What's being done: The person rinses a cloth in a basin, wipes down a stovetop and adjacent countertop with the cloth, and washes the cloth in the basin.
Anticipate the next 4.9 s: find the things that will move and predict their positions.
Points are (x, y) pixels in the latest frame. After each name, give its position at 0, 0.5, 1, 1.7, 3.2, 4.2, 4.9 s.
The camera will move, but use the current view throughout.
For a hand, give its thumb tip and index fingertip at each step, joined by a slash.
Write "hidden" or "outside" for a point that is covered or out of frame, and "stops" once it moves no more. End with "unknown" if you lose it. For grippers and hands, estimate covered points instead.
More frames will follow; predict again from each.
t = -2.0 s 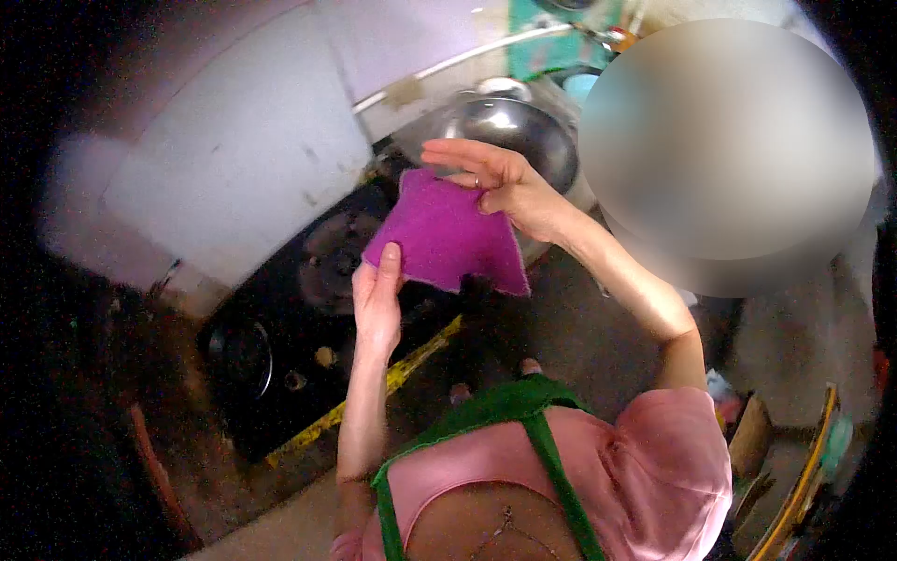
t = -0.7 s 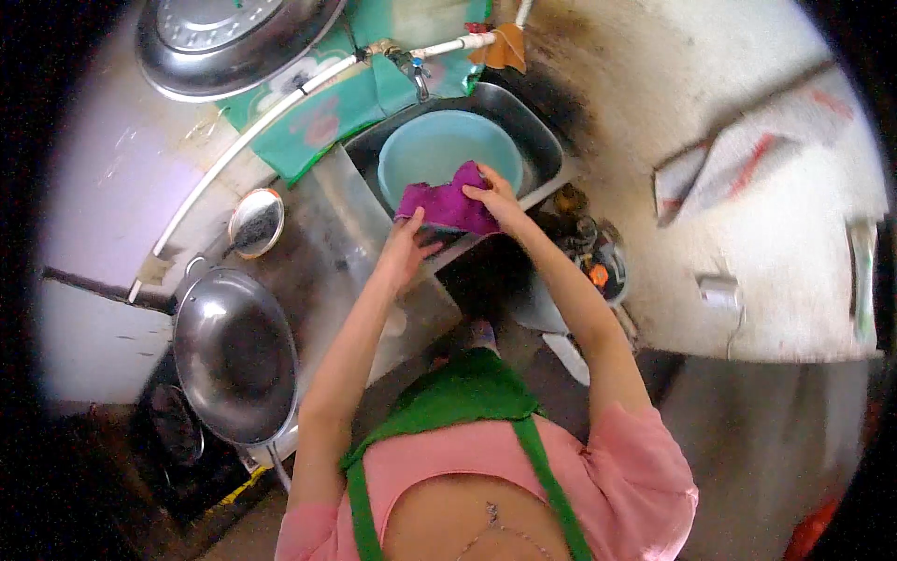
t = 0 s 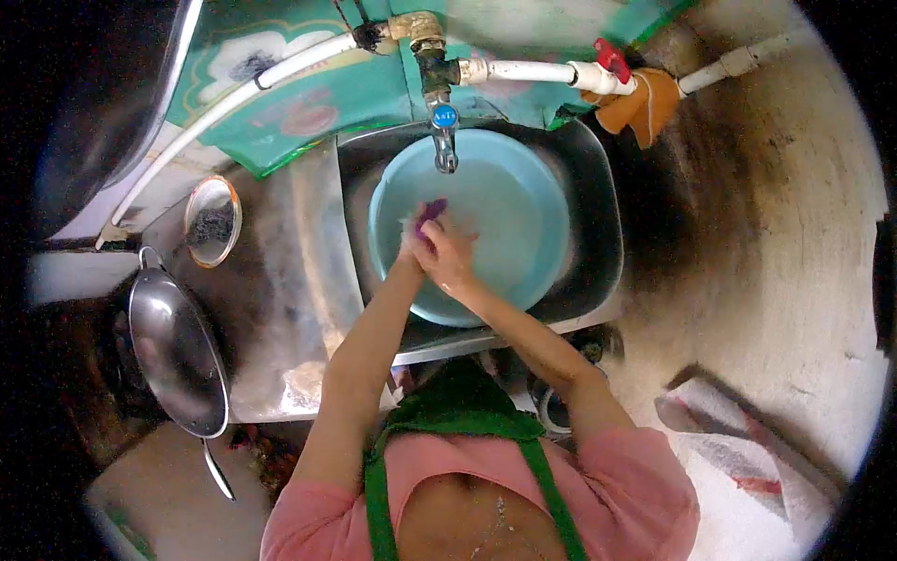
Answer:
purple cloth: (430, 213) (431, 221) (438, 231) (417, 215) (443, 226) (462, 257) (476, 273)
left hand: (421, 203)/(449, 204) (419, 208)/(438, 210) (422, 211)/(441, 210) (427, 201)/(455, 205) (415, 230)/(420, 245) (454, 217)/(465, 220) (493, 258)/(475, 260)
right hand: (420, 236)/(426, 232) (427, 229)/(429, 219) (423, 220)/(427, 214) (423, 206)/(429, 207) (458, 179)/(477, 185) (467, 270)/(456, 256) (464, 227)/(452, 235)

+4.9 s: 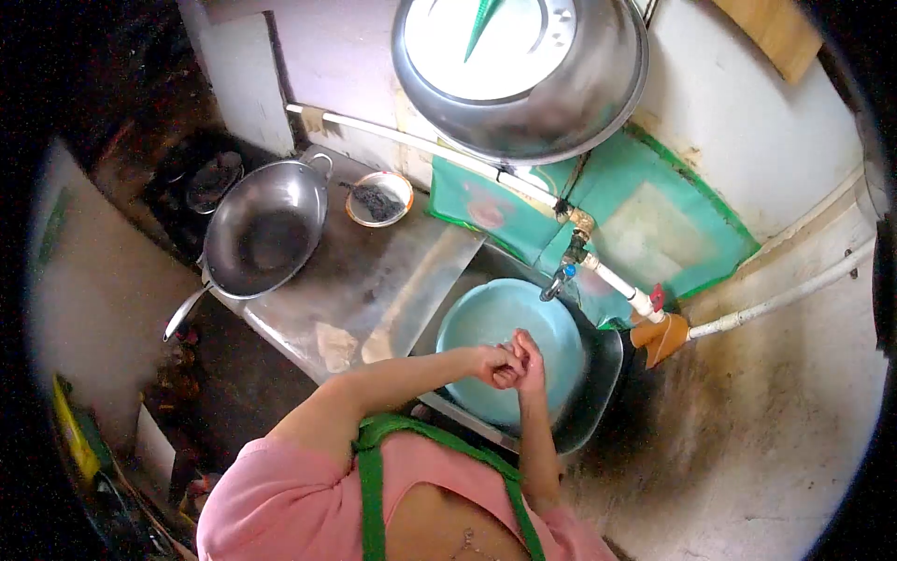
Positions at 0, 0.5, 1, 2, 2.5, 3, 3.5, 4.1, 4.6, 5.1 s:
purple cloth: (510, 367) (523, 357) (524, 358) (122, 308) (116, 269) (126, 230) (182, 234) (154, 201) (153, 186) (150, 191)
left hand: (525, 367)/(515, 361) (515, 365)/(520, 359) (516, 381)/(520, 372) (118, 305)/(129, 299) (108, 269)/(116, 265) (120, 287)/(123, 263) (126, 302)/(129, 296) (127, 302)/(132, 295) (118, 298)/(121, 299) (119, 291)/(123, 291)
right hand: (526, 336)/(516, 336) (531, 335)/(528, 346) (536, 348)/(531, 339) (119, 304)/(121, 303) (131, 258)/(133, 254) (123, 230)/(125, 222) (180, 244)/(181, 220) (153, 213)/(149, 203) (146, 193)/(148, 186) (147, 194)/(152, 182)

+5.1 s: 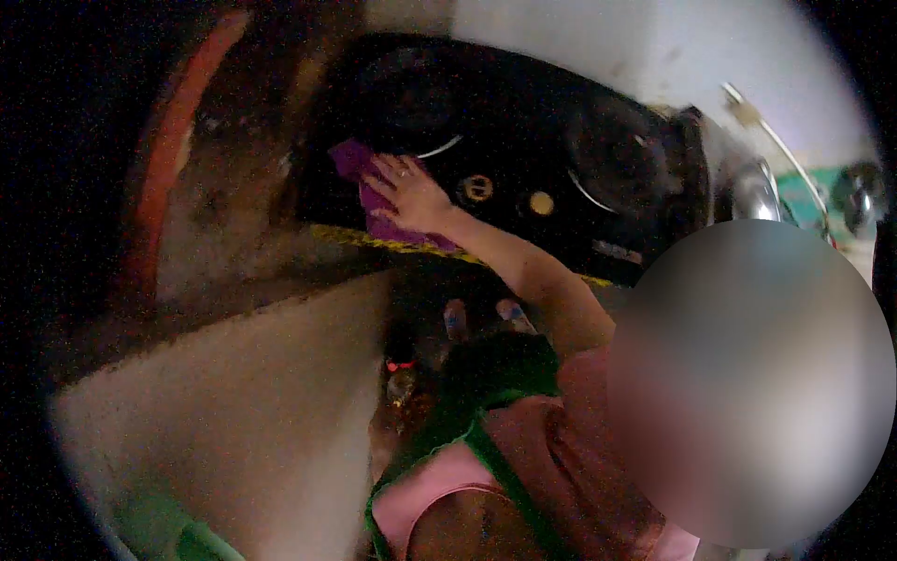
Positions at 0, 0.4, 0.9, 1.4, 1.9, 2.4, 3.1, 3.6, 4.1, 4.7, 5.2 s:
purple cloth: (385, 194) (565, 260) (640, 202) (607, 304) (354, 259) (299, 278) (610, 284) (626, 245) (645, 235) (630, 119) (646, 207)
gray-brown burner support ring: (621, 154) (621, 154) (621, 154) (621, 154) (621, 154) (621, 154) (621, 154) (621, 154) (609, 161) (603, 174) (530, 180)
left hand: (395, 415)/(392, 406) (402, 407)/(401, 394) (420, 432)/(412, 417) (417, 411)/(410, 394) (374, 446)/(370, 433) (358, 431)/(359, 418) (609, 268)/(612, 248) (593, 226)/(580, 223) (578, 176)/(573, 174) (543, 206)/(532, 202) (464, 241)/(444, 232)
right hand: (379, 206)/(372, 173) (566, 293)/(566, 260) (650, 177)/(653, 178) (624, 298)/(611, 294) (360, 241)/(362, 243) (295, 282)/(292, 273) (630, 293)/(623, 275) (624, 245)/(646, 231) (640, 228)/(661, 212) (647, 113)/(653, 111) (646, 198)/(654, 189)

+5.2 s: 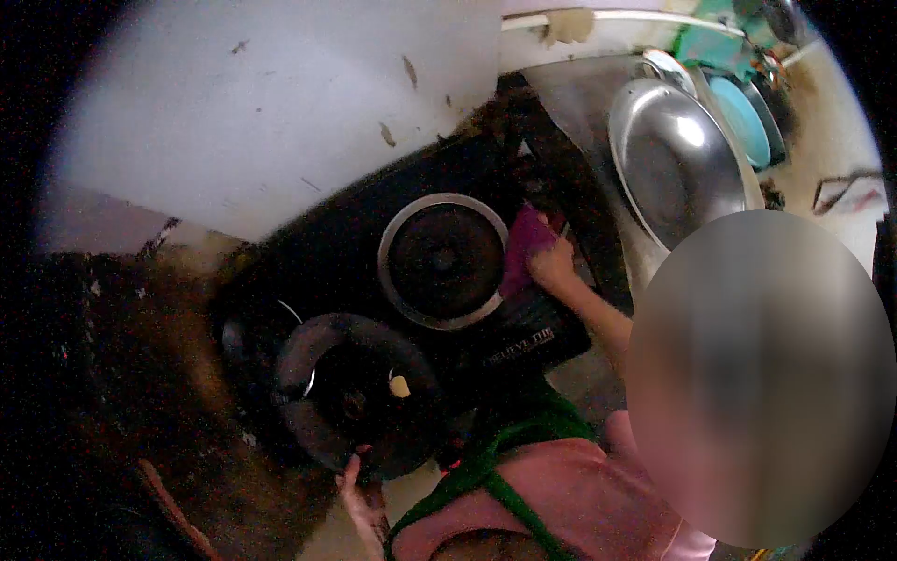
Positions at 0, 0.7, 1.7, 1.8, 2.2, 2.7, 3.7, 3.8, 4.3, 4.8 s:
purple cloth: (528, 250) (357, 199) (300, 252) (326, 271) (351, 323) (345, 222) (369, 277) (394, 303) (511, 359) (314, 261)
gray-brown burner support ring: (359, 396) (348, 417) (355, 442) (341, 441) (345, 457) (342, 440) (343, 466) (343, 471) (344, 467) (346, 482)
left hand: (356, 460)/(347, 449) (368, 478)/(361, 474) (378, 497)/(377, 496) (365, 496)/(363, 491) (369, 506)/(364, 498) (366, 495)/(369, 489) (368, 517)/(368, 509) (367, 520)/(368, 512) (368, 515)/(365, 509) (375, 530)/(373, 524)
right hand: (523, 242)/(527, 218) (362, 194)/(365, 190) (307, 265)/(287, 260) (334, 286)/(318, 277) (360, 348)/(343, 333) (327, 215)/(329, 182) (358, 297)/(349, 261) (390, 328)/(369, 300) (484, 355)/(466, 344) (313, 283)/(304, 282)

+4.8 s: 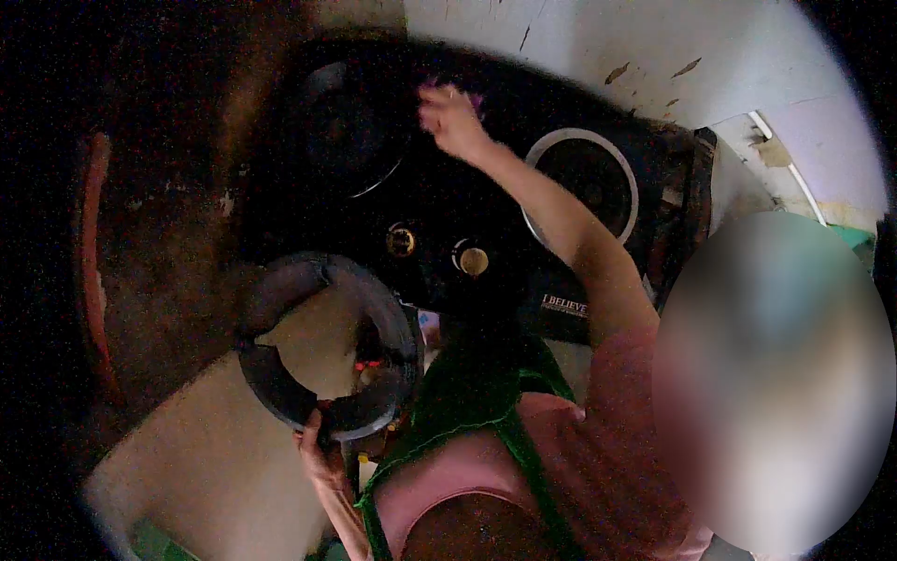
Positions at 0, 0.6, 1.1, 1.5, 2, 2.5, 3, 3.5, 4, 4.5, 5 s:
purple cloth: (451, 102) (499, 205) (579, 357) (532, 204) (595, 266) (619, 158) (588, 109) (535, 154) (622, 226) (585, 298) (642, 329)
gray-brown burner support ring: (328, 346) (337, 321) (386, 271) (391, 270) (386, 270) (383, 271) (385, 260) (401, 260) (433, 239) (576, 201) (591, 192)
left hand: (317, 415)/(313, 405) (312, 391)/(303, 377) (337, 346)/(325, 328) (342, 347)/(333, 330) (337, 340)/(329, 323) (338, 349)/(331, 334) (343, 339)/(341, 327) (355, 338)/(350, 327) (378, 315)/(367, 298) (521, 242)/(514, 240) (563, 232)/(553, 225)
right hand: (431, 120)/(422, 111) (515, 224)/(495, 216) (576, 362)/(567, 346) (531, 233)/(534, 197) (609, 279)/(603, 252) (633, 171)/(614, 158) (589, 128)/(586, 121) (549, 155)/(539, 128) (616, 241)/(620, 227) (584, 301)/(586, 285) (657, 317)/(638, 298)

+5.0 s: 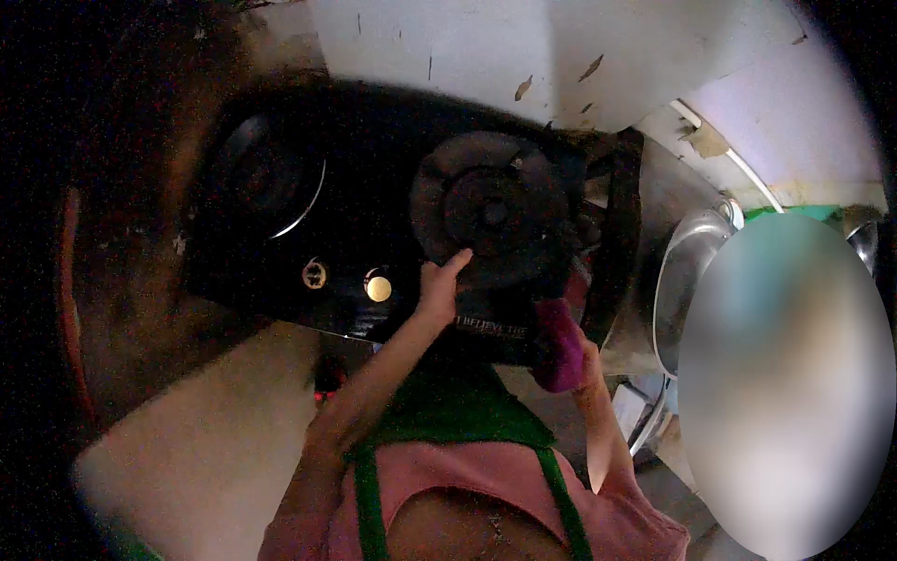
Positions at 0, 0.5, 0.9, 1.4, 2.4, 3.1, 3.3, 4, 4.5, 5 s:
purple cloth: (558, 344) (456, 247) (394, 98) (348, 101) (205, 222) (314, 152) (280, 227) (242, 115) (281, 113) (243, 216)
gray-brown burner support ring: (489, 210) (469, 208) stops
black burner support ring: (266, 174) (266, 174) (259, 164) (251, 175) (241, 370) (245, 383) (244, 385) (241, 387) (248, 384) (237, 387)
left hand: (467, 253)/(462, 248) (345, 290)/(364, 284) (229, 208)/(241, 211) (231, 223)/(227, 227) (239, 432)/(233, 430) (243, 444)/(243, 433) (244, 444)/(244, 435) (245, 447)/(240, 441) (246, 443)/(244, 435) (241, 448)/(237, 439)
right hand: (573, 330)/(552, 312) (487, 217)/(442, 209) (382, 91)/(389, 84) (350, 102)/(348, 80) (218, 221)/(199, 219) (333, 166)/(310, 152) (300, 240)/(276, 229) (246, 116)/(237, 109) (309, 113)/(285, 118) (244, 222)/(249, 211)

